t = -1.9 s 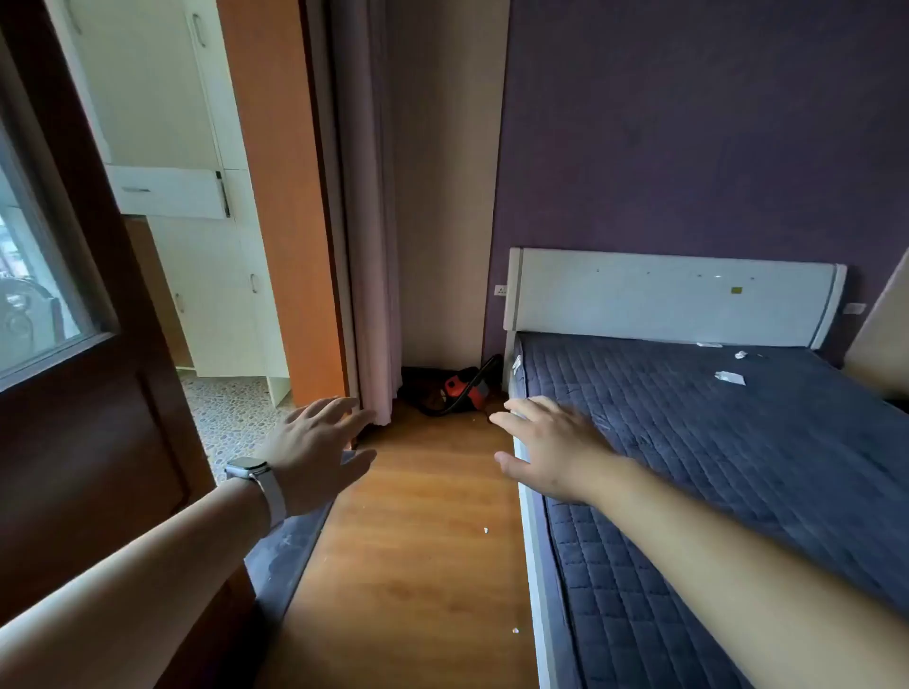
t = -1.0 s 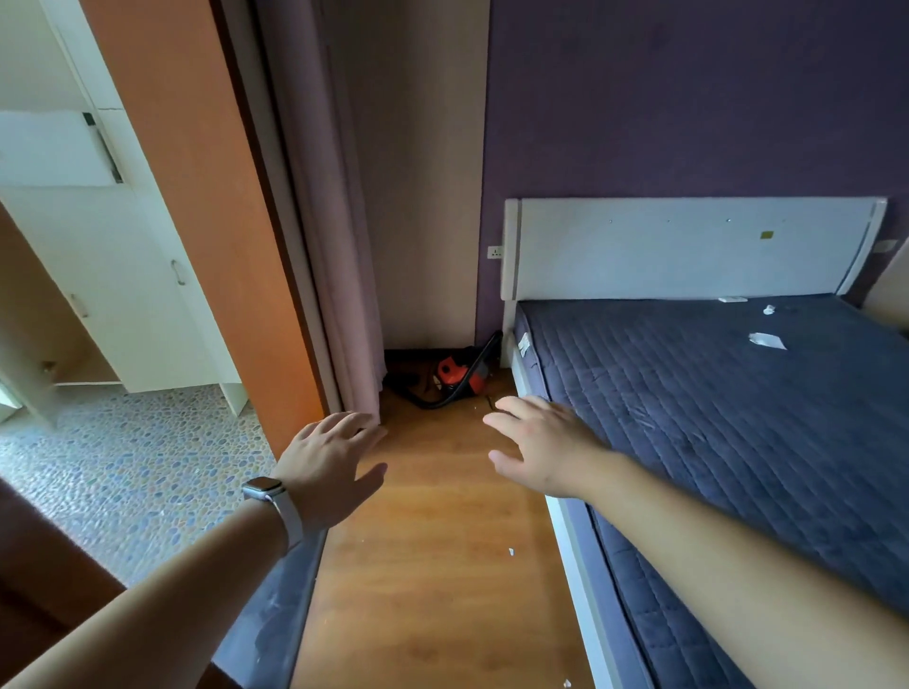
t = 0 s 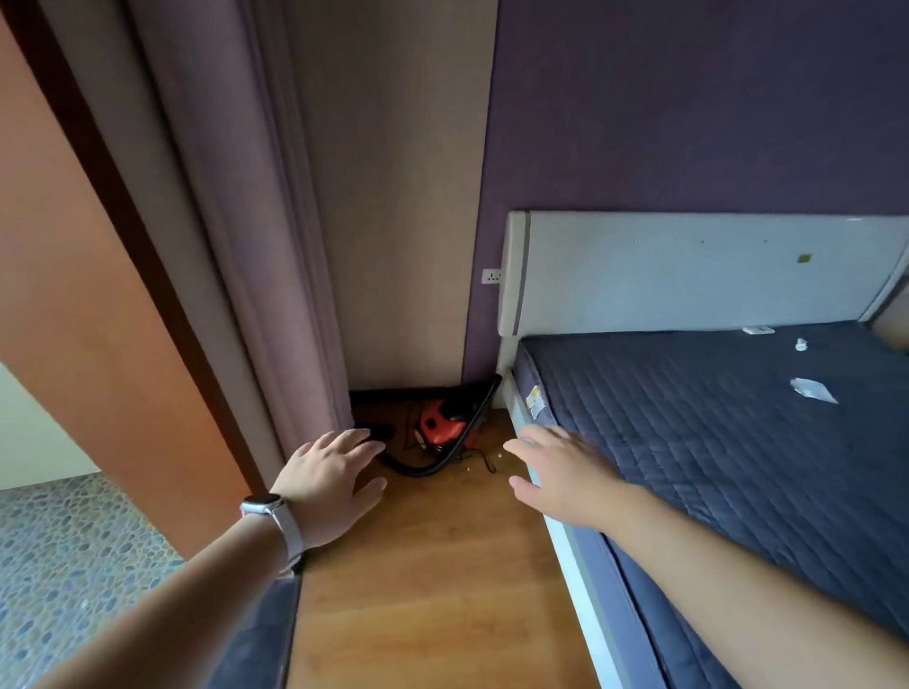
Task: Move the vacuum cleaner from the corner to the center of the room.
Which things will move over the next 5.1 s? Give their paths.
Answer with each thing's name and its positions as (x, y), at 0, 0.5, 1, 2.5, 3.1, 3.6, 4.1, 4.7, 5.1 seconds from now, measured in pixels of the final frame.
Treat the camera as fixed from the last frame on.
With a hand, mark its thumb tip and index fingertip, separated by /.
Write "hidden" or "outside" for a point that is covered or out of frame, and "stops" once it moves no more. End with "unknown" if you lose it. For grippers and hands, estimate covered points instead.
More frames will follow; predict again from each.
black power cord: (480, 457) (480, 457) (480, 457) (480, 457) (480, 457) (480, 457) (445, 453) (450, 448) (449, 447)
left hand: (385, 476)/(386, 437) (375, 396)/(378, 373) (416, 321)/(415, 308) (443, 370)/(440, 368) (429, 412)/(427, 412) (422, 412)/(420, 415) (430, 404)/(430, 404) (463, 396)/(460, 391) (464, 397)/(460, 400)
right hand: (511, 471)/(506, 441) (475, 392)/(476, 374) (485, 328)/(484, 317) (478, 362)/(480, 361) (477, 398)/(490, 397) (476, 410)/(483, 402) (476, 410)/(482, 403) (479, 406)/(485, 398) (481, 401)/(486, 393)

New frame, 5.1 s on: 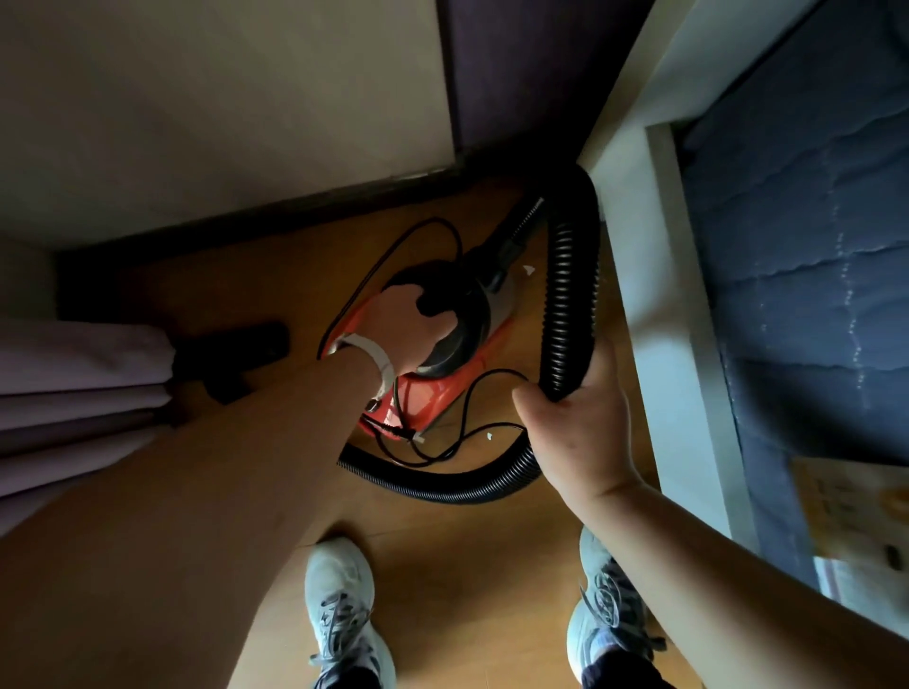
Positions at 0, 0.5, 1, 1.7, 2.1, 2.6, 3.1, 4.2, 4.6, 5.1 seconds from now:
red and black vacuum cleaner: (433, 341) (411, 411) hidden hidden hidden hidden hidden hidden hidden hidden
black power cord: (426, 448) (414, 530) hidden hidden hidden hidden hidden hidden hidden hidden
left hand: (456, 311)/(440, 323) (442, 339)/(423, 359) unknown
right hand: (524, 387)/(550, 361) (571, 393)/(624, 385) unknown

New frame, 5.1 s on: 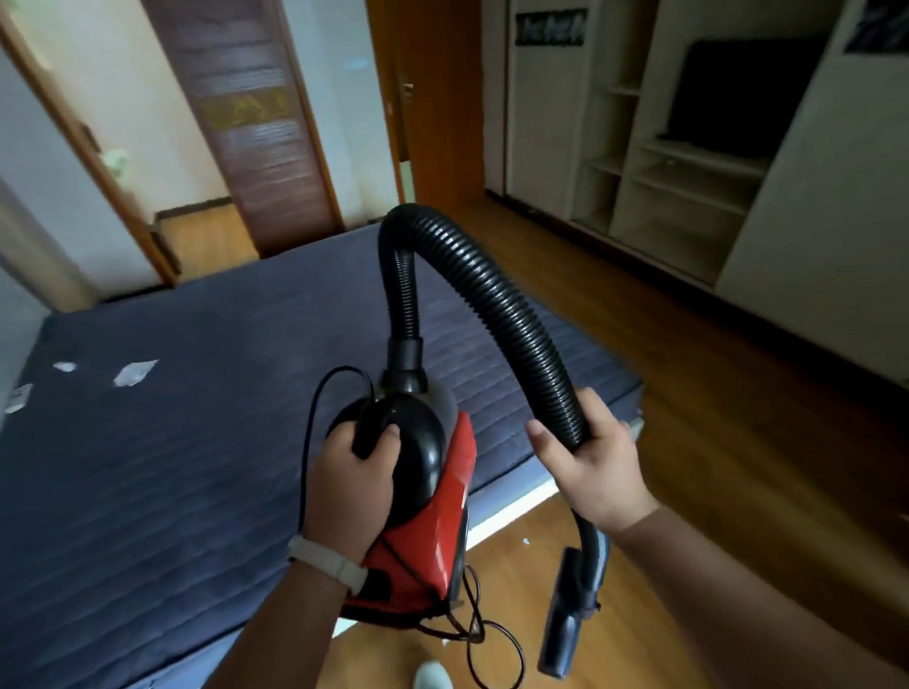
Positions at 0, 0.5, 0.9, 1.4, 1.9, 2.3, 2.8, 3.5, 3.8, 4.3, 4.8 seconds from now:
red and black vacuum cleaner: (405, 497) (520, 369) (575, 341) (671, 298) (753, 253) (754, 225) (745, 189) (801, 160) (796, 148) (707, 137) (654, 124)
black power cord: (454, 618) (525, 454) (559, 416) (651, 363) (744, 315) (740, 269) (733, 227) (803, 192) (805, 181) (717, 161) (667, 148)
left hand: (390, 424)/(389, 450) (532, 333)/(527, 340) (600, 314)/(590, 324) (692, 274)/(676, 287) (759, 234)/(743, 244) (773, 211)/(765, 217) (763, 176)/(756, 183) (799, 145)/(798, 150) (791, 133)/(788, 141) (705, 126)/(704, 132) (648, 117)/(646, 122)
right hand: (525, 424)/(547, 413) (641, 339)/(665, 354) (704, 320)/(726, 324) (796, 288)/(813, 293) (870, 237)/(884, 244) (859, 201)/(870, 202) (838, 164)/(847, 169) (871, 131)/(880, 133) (856, 120)/(863, 121) (752, 118)/(759, 113) (688, 96)/(692, 95)

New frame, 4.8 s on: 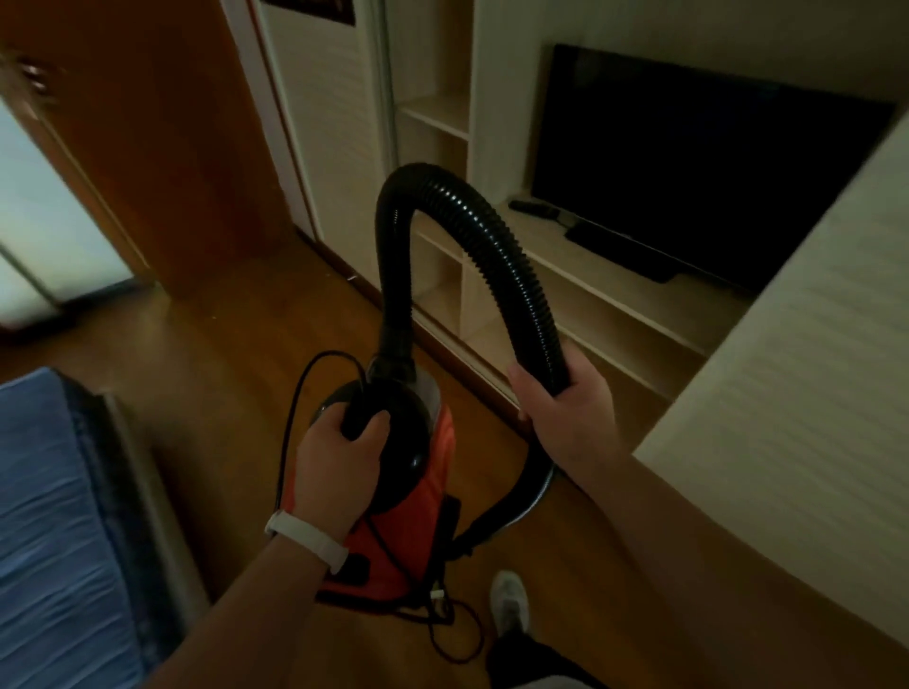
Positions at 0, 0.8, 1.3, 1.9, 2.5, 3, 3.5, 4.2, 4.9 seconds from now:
red and black vacuum cleaner: (388, 483) (296, 287) (173, 261) (62, 226) (71, 172) (10, 170) outside outside outside
black power cord: (433, 611) (349, 352) (220, 317) (112, 279) (119, 206) (60, 201) outside outside outside
left hand: (381, 409)/(379, 427) (268, 261)/(271, 267) (162, 237)/(163, 239) (65, 213)/(66, 220) (54, 166)/(55, 169) outside outside outside outside
right hand: (507, 370)/(519, 368) (346, 203)/(352, 199) (224, 169)/(228, 169) (120, 137)/(131, 145) (102, 110)/(112, 116) (38, 105)/(46, 107) outside outside outside

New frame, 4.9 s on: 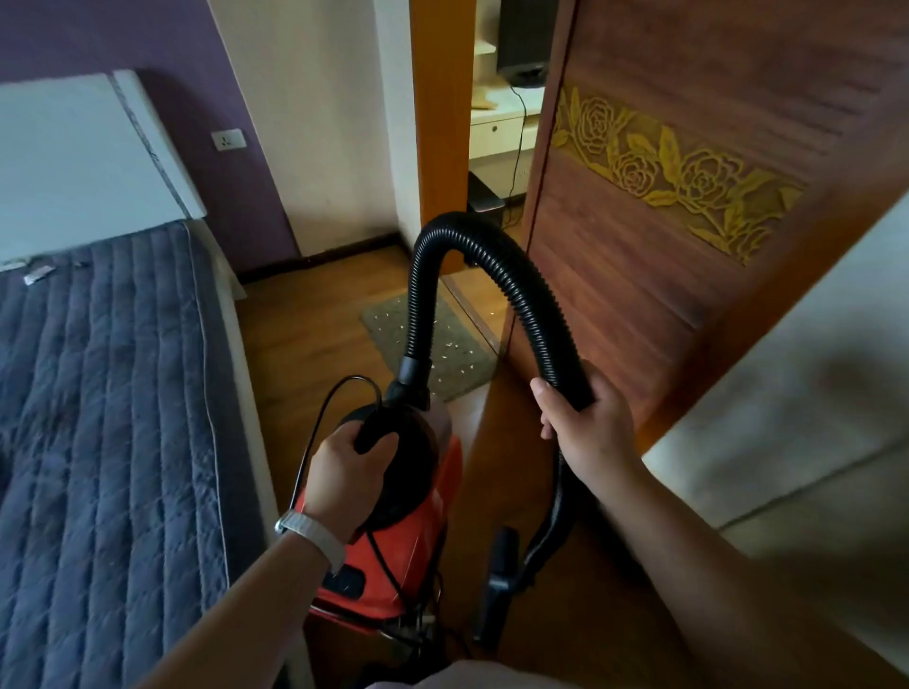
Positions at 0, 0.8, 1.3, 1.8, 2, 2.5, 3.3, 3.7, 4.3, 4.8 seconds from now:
red and black vacuum cleaner: (393, 504) (271, 337) (234, 253) (201, 207) (178, 179) (224, 155) (260, 132) (272, 145) (310, 213) (332, 245)
black power cord: (416, 622) (288, 400) (258, 293) (210, 240) (188, 215) (224, 173) (260, 147) (262, 156) (301, 228) (316, 267)
left hand: (391, 431)/(388, 440) (270, 291)/(267, 296) (233, 223)/(229, 226) (203, 184)/(203, 189) (195, 160)/(195, 164) (228, 134)/(226, 139) (269, 121)/(266, 123) (285, 137)/(284, 141) (321, 207)/(316, 208) (339, 239)/(339, 242)
right hand: (533, 383)/(544, 390) (353, 226)/(366, 229) (306, 149)/(311, 155) (257, 127)/(264, 127) (249, 107)/(253, 108) (278, 109)/(283, 111) (309, 97)/(313, 95) (314, 124)/(316, 127) (347, 195)/(349, 200) (368, 232)/(371, 236)

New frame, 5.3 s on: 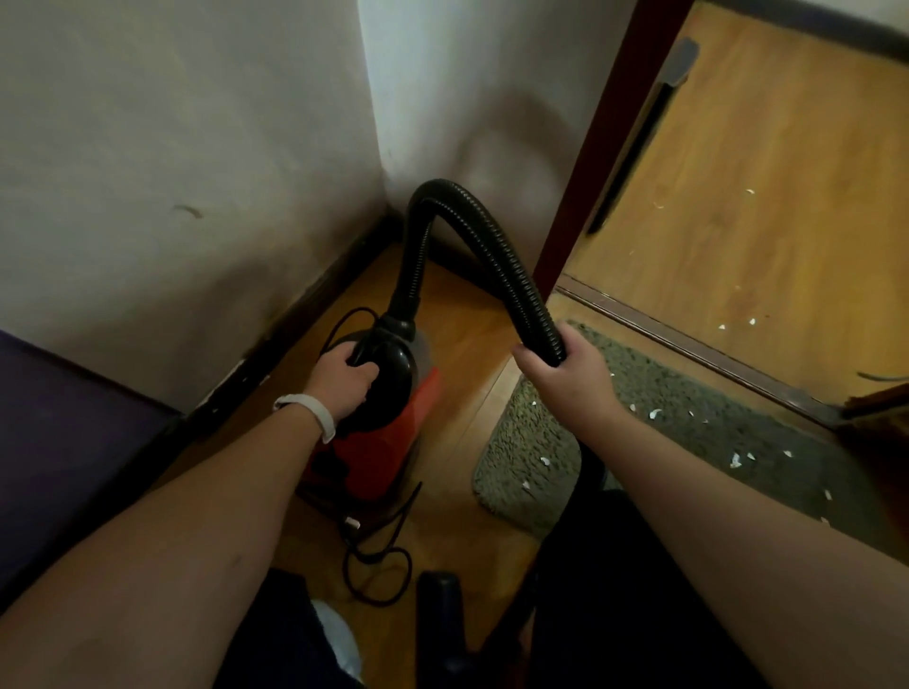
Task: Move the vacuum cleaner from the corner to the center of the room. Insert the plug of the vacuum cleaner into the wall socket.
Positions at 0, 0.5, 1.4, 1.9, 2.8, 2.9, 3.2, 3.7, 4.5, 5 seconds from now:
red and black vacuum cleaner: (376, 405) (390, 382) (372, 402) stops
black power cord: (372, 547) (369, 523) (412, 500) (302, 341) (490, 345) (498, 343) (468, 345) (385, 363) (357, 365) (314, 331)
left hand: (370, 366)/(380, 363) (390, 336)/(393, 322) (343, 338)/(354, 354) (290, 340)/(299, 364) (461, 346)/(437, 375) (452, 346)/(425, 377) (395, 334)/(388, 367) (362, 360)/(354, 395) (334, 348)/(303, 373) (182, 372)/(180, 412)
right hand: (514, 348)/(526, 340) (521, 345)/(533, 345) (508, 326)/(534, 296) (301, 346)/(324, 365) (486, 374)/(501, 387) (501, 370)/(512, 380) (518, 405)/(470, 382) (368, 370)/(379, 395) (355, 381)/(370, 394) (407, 342)/(421, 370)

